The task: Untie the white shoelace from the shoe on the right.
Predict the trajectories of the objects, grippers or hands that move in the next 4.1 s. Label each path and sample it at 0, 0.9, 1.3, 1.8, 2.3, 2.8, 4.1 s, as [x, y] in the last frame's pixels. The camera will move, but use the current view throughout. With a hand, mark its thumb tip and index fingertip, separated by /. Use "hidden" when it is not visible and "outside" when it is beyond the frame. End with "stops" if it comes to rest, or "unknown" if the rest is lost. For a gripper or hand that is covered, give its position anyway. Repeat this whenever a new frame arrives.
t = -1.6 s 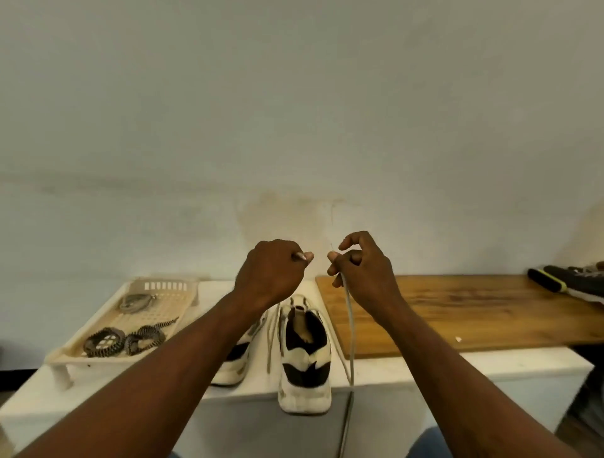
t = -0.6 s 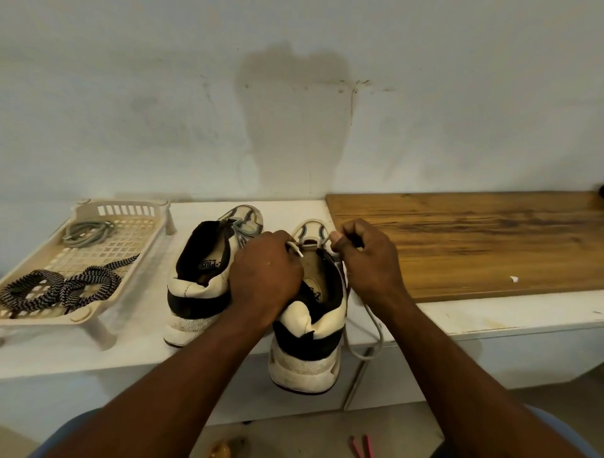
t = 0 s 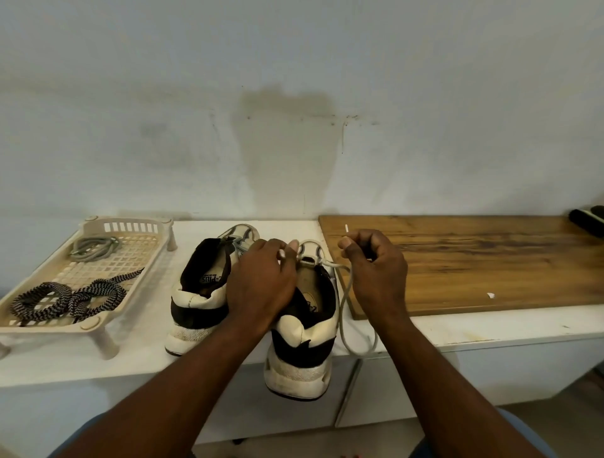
white shoelace: [327, 263] [394, 114] [414, 16] outside [403, 6] [400, 12] [388, 213]
left hand: [290, 242]/[286, 247] outside unknown
right hand: [347, 240]/[349, 232] outside unknown

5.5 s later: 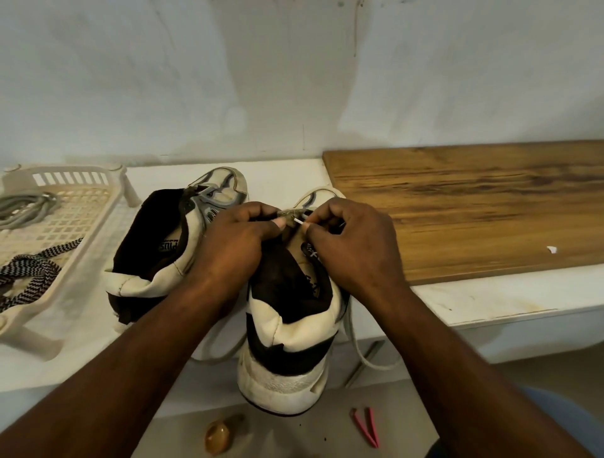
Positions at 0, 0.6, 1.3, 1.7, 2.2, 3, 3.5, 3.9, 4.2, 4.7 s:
white shoelace: [300, 217] [303, 214] [313, 222] [312, 219] [296, 214] [283, 218] [293, 213] [304, 216] [291, 210] [290, 214]
left hand: [279, 222]/[288, 216] [296, 212]/[302, 204] [292, 210]/[299, 213] [288, 202]/[293, 207] [243, 179]/[253, 170] [255, 164]/[259, 185] [257, 141]/[266, 170] [287, 201]/[281, 214] [273, 171]/[270, 189] [270, 224]/[282, 202]
right hand: [309, 222]/[306, 221] [305, 215]/[307, 219] [306, 225]/[306, 217] [309, 227]/[318, 205] [313, 223]/[319, 202] [307, 219]/[310, 202] stops

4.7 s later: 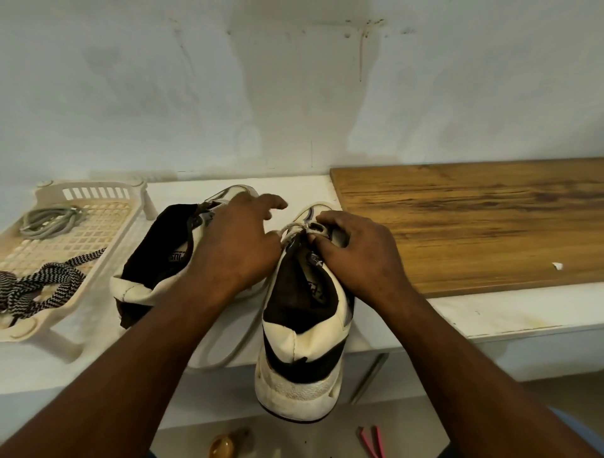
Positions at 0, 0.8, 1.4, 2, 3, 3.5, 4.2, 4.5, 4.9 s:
white and black sneaker: [305, 310] [322, 310] [322, 310] [322, 310] [322, 310] [322, 310] [328, 312] [336, 308] [329, 308]
white shoelace: [297, 228] [289, 234] [308, 236] [307, 218] [315, 210] [328, 221] [328, 225] stops
left hand: [278, 237]/[290, 216] [298, 191]/[308, 169] [292, 187]/[291, 172] [259, 214]/[271, 191] [324, 211]/[324, 185] [329, 206]/[330, 215] [324, 211]/[327, 210] [322, 216]/[324, 223] [322, 225]/[325, 233]
right hand: [314, 233]/[318, 214] [321, 209]/[326, 200] [335, 206]/[342, 206] [397, 181]/[389, 186] [348, 205]/[350, 200] [347, 202]/[352, 203] [340, 234]/[332, 232] [353, 231]/[343, 228] [351, 239]/[346, 232]

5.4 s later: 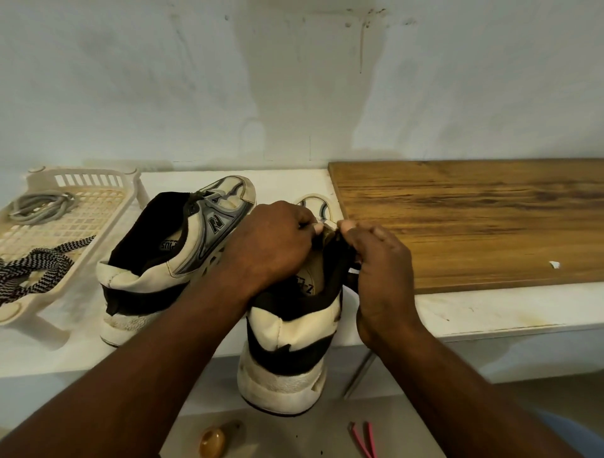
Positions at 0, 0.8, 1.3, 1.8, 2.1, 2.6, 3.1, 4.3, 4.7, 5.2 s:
white shoelace: [327, 225] [347, 220] [317, 230] [320, 228] [358, 219] [335, 219] [317, 229] [335, 189] [296, 267] [314, 213]
left hand: [320, 220]/[320, 233] [321, 233]/[317, 224] [317, 228]/[307, 218] [316, 232]/[312, 219] [318, 233]/[311, 215] [316, 234]/[309, 213] [313, 242]/[304, 215] [312, 186]/[318, 180] [305, 192]/[318, 192] [300, 197]/[311, 200]
right hand: [349, 227]/[336, 225] [386, 201]/[375, 200] [336, 223]/[330, 239] [334, 234]/[339, 233] [421, 172]/[414, 181] [361, 203]/[358, 208] [334, 237]/[339, 242] [365, 191]/[367, 196] [326, 203]/[322, 189] [320, 211]/[318, 196]

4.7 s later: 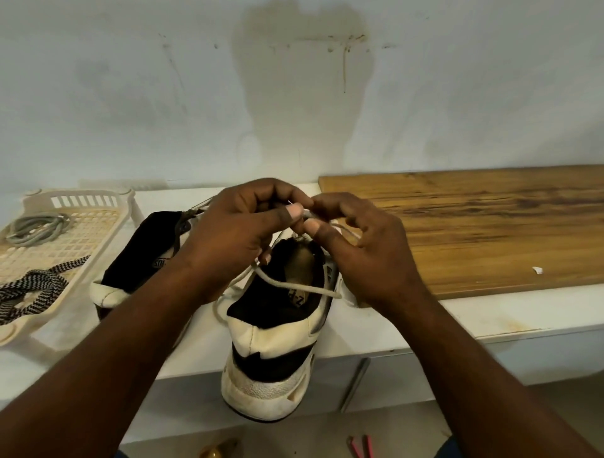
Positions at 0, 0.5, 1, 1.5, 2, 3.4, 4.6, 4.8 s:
white and black sneaker: [279, 313] [279, 313] [279, 313] [280, 315] [279, 313] [279, 320] [307, 301] [311, 298]
white shoelace: [283, 282] [300, 229] [301, 232] [312, 235] [293, 237] [291, 231] [297, 234] [279, 229]
left hand: [290, 209]/[302, 210] [286, 215]/[296, 217] [293, 213]/[302, 212] [294, 236]/[289, 236] [269, 236]/[275, 238] [267, 235]/[281, 236] [262, 234]/[261, 249] [250, 193]/[263, 218]
right hand: [310, 220]/[307, 206] [306, 227]/[303, 213] [307, 223]/[304, 204] [327, 217]/[319, 218] [307, 234]/[301, 241] [289, 239]/[286, 241] [328, 239]/[333, 233] [335, 237]/[342, 231]

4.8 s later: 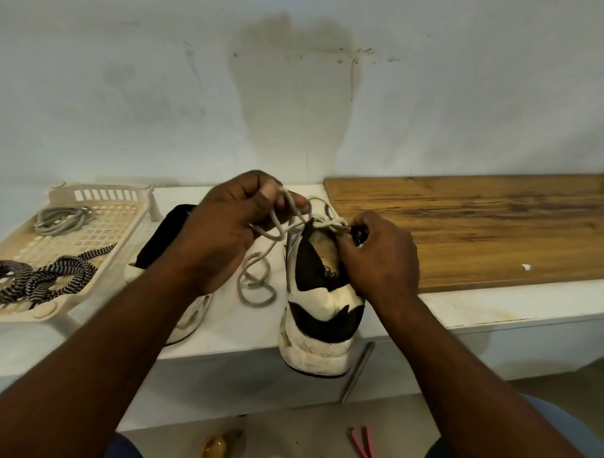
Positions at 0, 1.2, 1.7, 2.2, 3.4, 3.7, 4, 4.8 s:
white and black sneaker: [322, 286] [316, 291] [314, 293] stops
white shoelace: [300, 218] [312, 226] [314, 232] [312, 229] [304, 237] [311, 219] [316, 218] [321, 215]
left hand: [275, 186]/[286, 208] [284, 225]/[291, 232] [272, 245]/[302, 231] [283, 221]/[293, 223] [309, 196]/[316, 178] [273, 226]/[287, 221] [296, 203]/[305, 180] [324, 220]/[331, 211]
right hand: [344, 230]/[351, 225] [339, 229]/[339, 220] [342, 230]/[334, 227] [340, 222]/[336, 228] [323, 212]/[336, 208] [380, 187]/[369, 186] [345, 206]/[346, 208] [334, 210]/[333, 209]

